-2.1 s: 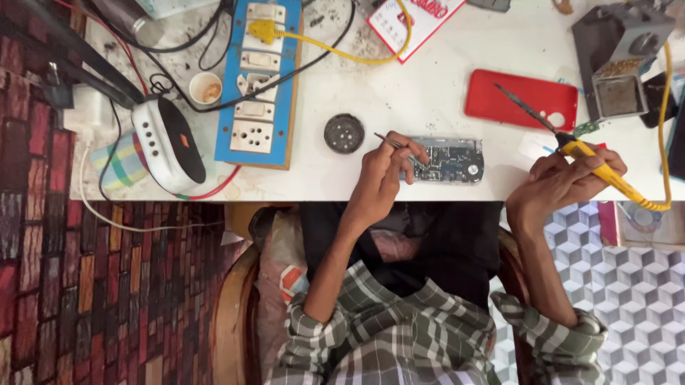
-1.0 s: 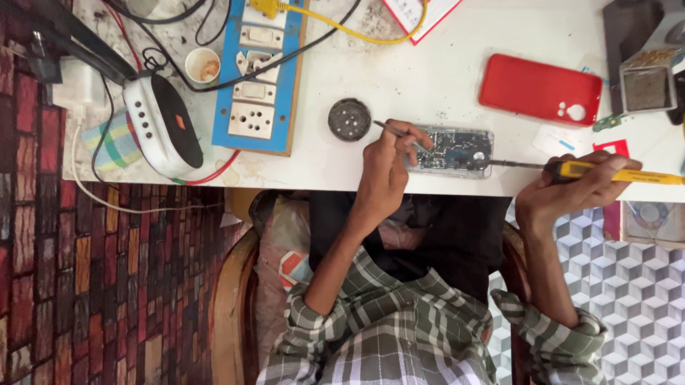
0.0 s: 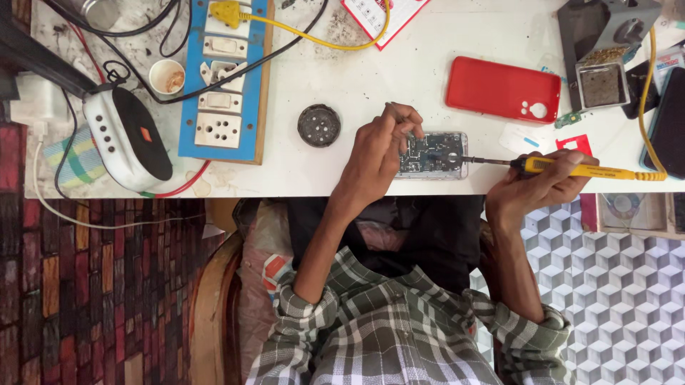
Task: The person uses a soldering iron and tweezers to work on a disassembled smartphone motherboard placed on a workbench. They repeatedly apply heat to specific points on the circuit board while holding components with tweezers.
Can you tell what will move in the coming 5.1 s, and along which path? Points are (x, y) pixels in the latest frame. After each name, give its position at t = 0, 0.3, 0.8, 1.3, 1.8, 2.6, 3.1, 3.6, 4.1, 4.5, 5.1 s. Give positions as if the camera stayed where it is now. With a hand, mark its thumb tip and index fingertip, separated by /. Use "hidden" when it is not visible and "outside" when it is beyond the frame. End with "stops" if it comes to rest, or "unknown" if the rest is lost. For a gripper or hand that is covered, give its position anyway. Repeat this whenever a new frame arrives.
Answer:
yellow soldering iron: (536, 165) (536, 159) (534, 159) (556, 156) (569, 159) (557, 163) (570, 164) stops
left hand: (405, 123)/(412, 124) (401, 126)/(414, 121) (410, 130)/(420, 135) (406, 137)/(411, 141) (397, 135)/(401, 140) (390, 136)/(391, 145) (391, 133)/(398, 140) (389, 134)/(397, 139) stops
right hand: (581, 153)/(562, 158) (575, 153)/(560, 155) (574, 151)/(558, 161) (610, 146)/(569, 158) (614, 153)/(578, 164) (598, 158)/(580, 166) (609, 166)/(591, 170) (609, 162)/(588, 170) (607, 161)/(585, 171) (606, 157)/(585, 169) (606, 155)/(587, 168)

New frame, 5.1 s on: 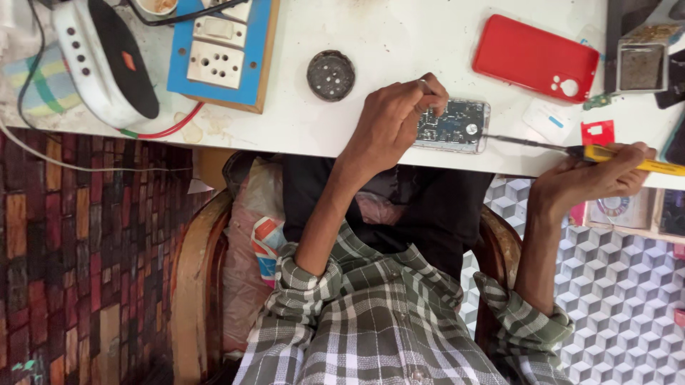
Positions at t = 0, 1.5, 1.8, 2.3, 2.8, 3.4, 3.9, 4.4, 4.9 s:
yellow soldering iron: (595, 154) (591, 142) (635, 140) (636, 143) (620, 146) (591, 143) stops
right hand: (640, 151)/(613, 163) (639, 130)/(602, 153) (665, 160)/(640, 148) (658, 144)/(654, 140) (645, 141)/(640, 142) (629, 135)/(608, 147) (621, 139)/(602, 154) stops

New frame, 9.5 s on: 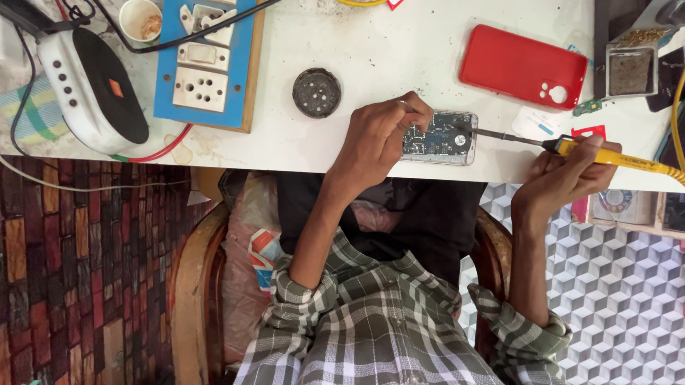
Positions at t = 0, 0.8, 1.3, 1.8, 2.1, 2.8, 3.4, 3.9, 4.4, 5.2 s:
left hand: (409, 116)/(402, 126) (407, 114)/(406, 123) (405, 115)/(407, 128) (403, 120)/(400, 128) (406, 118)/(403, 128) (413, 115)/(406, 125) (416, 114)/(412, 121) (416, 114)/(411, 123) (406, 113)/(408, 113) (413, 116)/(412, 122)

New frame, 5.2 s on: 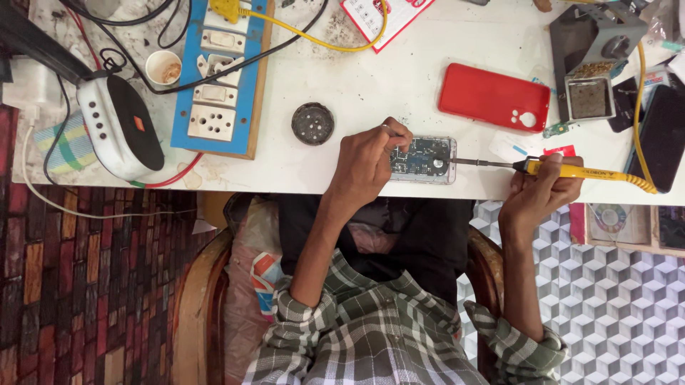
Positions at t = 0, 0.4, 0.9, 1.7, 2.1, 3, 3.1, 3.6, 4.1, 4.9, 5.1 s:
left hand: (393, 138)/(392, 143) (389, 140)/(392, 144) (387, 142)/(390, 146) stops

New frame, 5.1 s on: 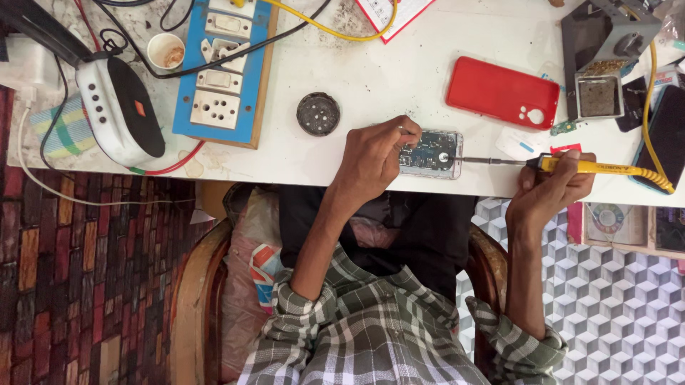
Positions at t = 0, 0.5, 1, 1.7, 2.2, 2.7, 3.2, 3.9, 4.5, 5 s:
yellow soldering iron: (550, 164) (548, 164) (549, 163) (545, 162) (567, 168) (555, 155) (546, 153) stops
right hand: (579, 149)/(563, 167) (574, 149)/(559, 168) (579, 149)/(563, 166) (571, 149)/(553, 168) (597, 159)/(580, 172) (588, 144)/(563, 157) (576, 140)/(554, 158) (570, 141)/(550, 152) stops

